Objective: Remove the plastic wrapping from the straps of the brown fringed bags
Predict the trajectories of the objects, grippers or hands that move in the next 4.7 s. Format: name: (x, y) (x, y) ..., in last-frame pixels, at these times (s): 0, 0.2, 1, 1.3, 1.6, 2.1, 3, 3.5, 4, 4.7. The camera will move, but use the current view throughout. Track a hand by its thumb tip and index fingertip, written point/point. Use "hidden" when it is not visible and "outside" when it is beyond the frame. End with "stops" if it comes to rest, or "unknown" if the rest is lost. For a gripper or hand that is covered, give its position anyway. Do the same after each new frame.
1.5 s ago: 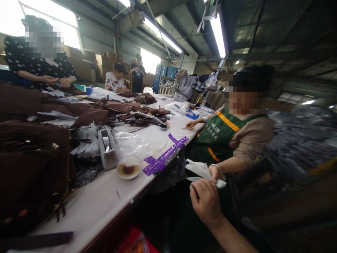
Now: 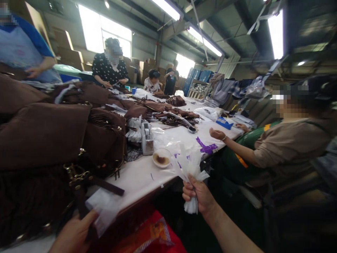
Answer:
bundle of clear plastic sleeves: (190, 177) (180, 176) (173, 187) (174, 186) (172, 181) (161, 186) (136, 192) (148, 201) (163, 207) hidden
single clear plastic sleeve: (104, 208) (105, 216) (137, 222) (131, 221) (142, 250) (139, 240) (135, 225) (138, 242) (148, 250) hidden
brown bag strap with gold clasp: (81, 202) (80, 207) (89, 204) stops
left hand: (108, 207)/(105, 203) (108, 213)/(105, 211) (142, 215)/(143, 208) (139, 206)/(136, 192) (147, 211)/(135, 231) unknown
right hand: (189, 176)/(189, 183) (178, 175)/(181, 184) (173, 180)/(175, 191) (171, 182)/(174, 192) (169, 179)/(171, 189) (157, 190)/(156, 193) (161, 203)/(155, 186) (154, 200)/(145, 193) (161, 173)/(162, 182) (199, 154)/(197, 157)

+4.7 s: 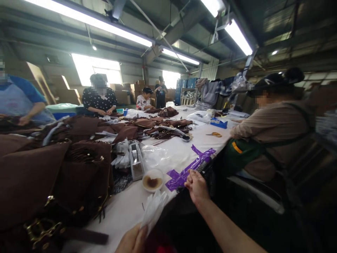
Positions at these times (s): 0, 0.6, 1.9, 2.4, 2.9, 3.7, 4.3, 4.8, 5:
bundle of clear plastic sleeves: hidden hidden hidden hidden (150, 162) (196, 223) (207, 252) outside (200, 252)
yellow-handled scissors: (214, 134) (214, 134) (208, 138) (207, 143) (204, 152) (224, 233) outside outside outside
right hand: (190, 169)/(189, 172) (211, 140)/(211, 138) (209, 143)/(209, 143) unknown

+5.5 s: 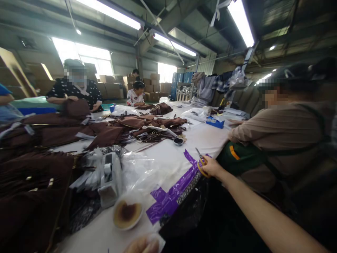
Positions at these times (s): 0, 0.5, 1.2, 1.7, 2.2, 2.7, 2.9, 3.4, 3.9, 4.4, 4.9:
bundle of clear plastic sleeves: (157, 243) (126, 210) outside (159, 184) (137, 162) (141, 168) (137, 180) stops
single clear plastic sleeve: hidden hidden outside outside (122, 239) (130, 211) outside hidden hidden hidden hidden
yellow-handled scissors: (202, 163) (203, 158) (204, 152) stops
left hand: (164, 251)/outside (124, 188)/(126, 204) outside/(121, 243) (144, 192)/(139, 180) (137, 173)/(137, 172) (133, 183)/(131, 182) (75, 207)/(92, 209) unknown

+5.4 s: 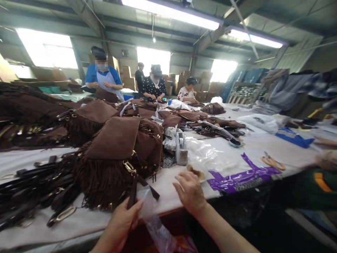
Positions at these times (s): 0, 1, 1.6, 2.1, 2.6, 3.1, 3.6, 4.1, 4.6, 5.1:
single clear plastic sleeve: (155, 223) (147, 239) (157, 245) (152, 250) outside (147, 221) (140, 213) (133, 206) (135, 212) (136, 209)
brown bag strap with gold clasp: (133, 194) (120, 200) (118, 201) (123, 200) (126, 202) (131, 204) (125, 209) (127, 209) (129, 212) (129, 210)
left hand: (146, 198)/(140, 203) (131, 204)/(135, 207) (129, 197)/(133, 198) (136, 203)/(140, 202) (121, 176)/(128, 182) (125, 172)/(125, 175) (123, 169)/(125, 175) (122, 173)/(124, 176) (116, 172)/(124, 168) (117, 170)/(122, 172)
right hand: (175, 184)/(175, 181) (138, 198)/(142, 205) (142, 217)/(149, 225) (137, 218)/(137, 216) (136, 217)/(137, 223) (128, 177)/(129, 183) unknown

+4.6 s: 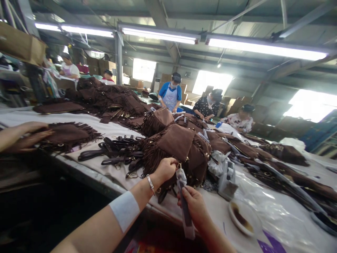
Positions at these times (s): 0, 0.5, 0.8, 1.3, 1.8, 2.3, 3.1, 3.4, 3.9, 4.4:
single clear plastic sleeve: (185, 204) (185, 202) (183, 190) (184, 195) (184, 193) (180, 188) (181, 188) (183, 192) (182, 189) (182, 198)
brown bag strap with gold clasp: (184, 200) (185, 199) (184, 197) (184, 199) (184, 199) (181, 191) (180, 194) (184, 199) (182, 195) (182, 201)
left hand: (176, 165)/(181, 166) (178, 164)/(180, 167) (179, 161)/(179, 167) (181, 169)/(182, 164) (179, 166)/(180, 169) (177, 161)/(179, 163) (181, 159)/(177, 159) (177, 164)/(178, 170) (182, 156)/(184, 162) (180, 152)/(184, 164)
right hand: (182, 186)/(180, 194) (182, 185)/(180, 193) (180, 178)/(178, 184) (183, 179)/(180, 183) (182, 179)/(180, 180) (182, 164)/(179, 162) (179, 183)/(179, 185) (182, 185)/(180, 194) (180, 186)/(178, 197) (178, 208)/(176, 220)

